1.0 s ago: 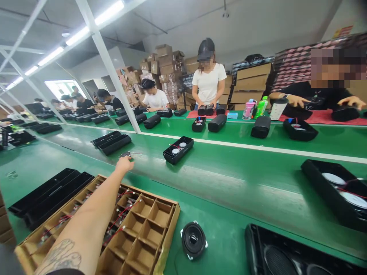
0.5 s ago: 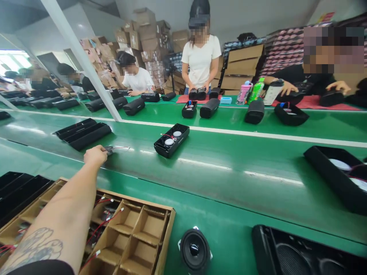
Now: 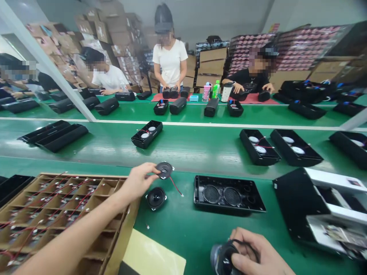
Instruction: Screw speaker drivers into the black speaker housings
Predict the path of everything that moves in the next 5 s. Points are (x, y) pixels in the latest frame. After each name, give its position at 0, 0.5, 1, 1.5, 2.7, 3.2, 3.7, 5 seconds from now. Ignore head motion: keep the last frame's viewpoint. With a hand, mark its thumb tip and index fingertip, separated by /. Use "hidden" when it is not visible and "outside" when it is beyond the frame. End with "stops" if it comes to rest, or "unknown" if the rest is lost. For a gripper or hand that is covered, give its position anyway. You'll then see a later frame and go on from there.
round black speaker driver with red wire: (164, 170) (179, 188) stops
round black speaker driver with red wire: (227, 258) outside outside outside outside outside outside outside
thin black foam strip: hidden hidden outside outside (243, 271) (249, 271) (250, 272) (254, 272)
left hand: (157, 173)/(155, 172) (196, 214)/(196, 205) outside outside outside outside outside (243, 270)/outside
right hand: (232, 256)/(238, 258) outside/(248, 269) outside outside (259, 265)/(263, 273) (263, 267)/outside (264, 265)/outside outside

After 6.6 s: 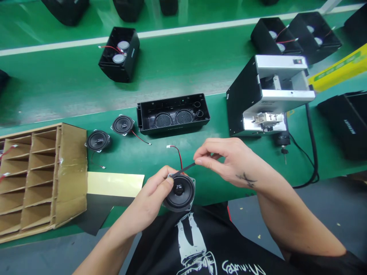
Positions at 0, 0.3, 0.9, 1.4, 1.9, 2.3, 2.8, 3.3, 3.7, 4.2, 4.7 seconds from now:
round black speaker driver with red wire: (179, 192) (179, 192) (178, 187) (179, 183) (181, 181) (183, 177) (186, 180) (186, 179) (187, 182) (186, 181) (187, 178)
thin black foam strip: (185, 169) (185, 169) (187, 168) (186, 168) (188, 167) (191, 162) (187, 160) (184, 164) stops
left hand: (173, 176)/(181, 181) (175, 174)/(181, 180) (174, 170)/(177, 178) (175, 168)/(176, 173) (180, 166)/(178, 170) (179, 165)/(177, 167) (177, 173)/(185, 162) (180, 173)/(188, 162) (179, 172)/(189, 166) (181, 169)/(188, 169) (182, 166)/(186, 171)
right hand: (195, 160)/(198, 164) (198, 160)/(197, 159) (198, 164)/(198, 162) (198, 165)/(198, 164) (197, 166)/(196, 164) (186, 176)/(188, 151) (188, 171)/(188, 166) (193, 156)/(196, 162) (193, 156)/(196, 162) (192, 159)/(196, 165) (193, 160)/(195, 164)

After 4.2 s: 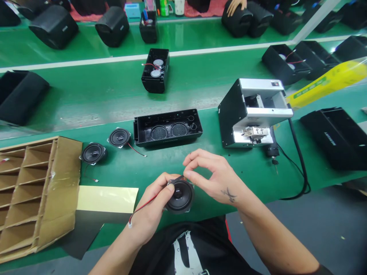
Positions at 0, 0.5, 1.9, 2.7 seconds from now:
left hand: (175, 182)/(182, 182) (176, 179)/(180, 185) (181, 178)/(180, 184) (184, 176)/(181, 182)
right hand: (185, 172)/(188, 178) (186, 173)/(188, 178) (190, 178)/(194, 182) (192, 176)/(195, 181)

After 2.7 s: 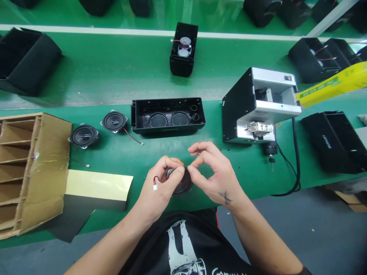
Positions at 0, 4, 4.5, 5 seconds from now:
round black speaker driver with red wire: (179, 179) hidden hidden (168, 164)
left hand: (184, 166)/(179, 173) outside outside outside

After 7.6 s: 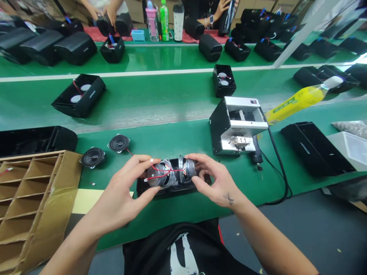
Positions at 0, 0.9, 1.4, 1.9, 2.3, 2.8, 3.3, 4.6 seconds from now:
round black speaker driver with red wire: (187, 168) (185, 172) (184, 173) (185, 173) (185, 172) (184, 173) (184, 173) (196, 180)
round black speaker driver with red wire: (161, 174) (166, 176) (164, 177) (165, 177) (166, 176) (165, 176) (165, 177) (174, 180)
black electric screwdriver with yellow bands: (256, 152) (256, 152) (256, 152) (256, 152) (256, 152) (256, 152) (256, 152) (261, 142)
left hand: (154, 182)/(160, 166) (161, 180)/(167, 174) (159, 182)/(162, 176) (162, 182)/(164, 173) (161, 183)/(166, 173) (160, 183)/(165, 173) (161, 182)/(165, 175) (171, 183)/(184, 171)
right hand: (195, 179)/(187, 160) (185, 179)/(182, 166) (188, 180)/(181, 167) (189, 177)/(183, 168) (189, 176)/(184, 168) (189, 178)/(184, 169) (187, 178)/(183, 169) (252, 141)/(259, 143)

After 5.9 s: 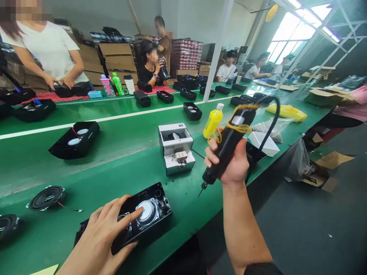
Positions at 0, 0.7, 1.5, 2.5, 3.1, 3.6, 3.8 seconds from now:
black electric screwdriver with yellow bands: (228, 144) (200, 114) (199, 121) hidden (155, 146) (154, 149) (149, 153)
left hand: (128, 232)/(141, 210) (132, 233)/(147, 209) (132, 233)/(147, 209) (149, 216)/(149, 202) stops
right hand: (247, 136)/(219, 135) (201, 120)/(185, 120) (203, 123)/(185, 117) unknown

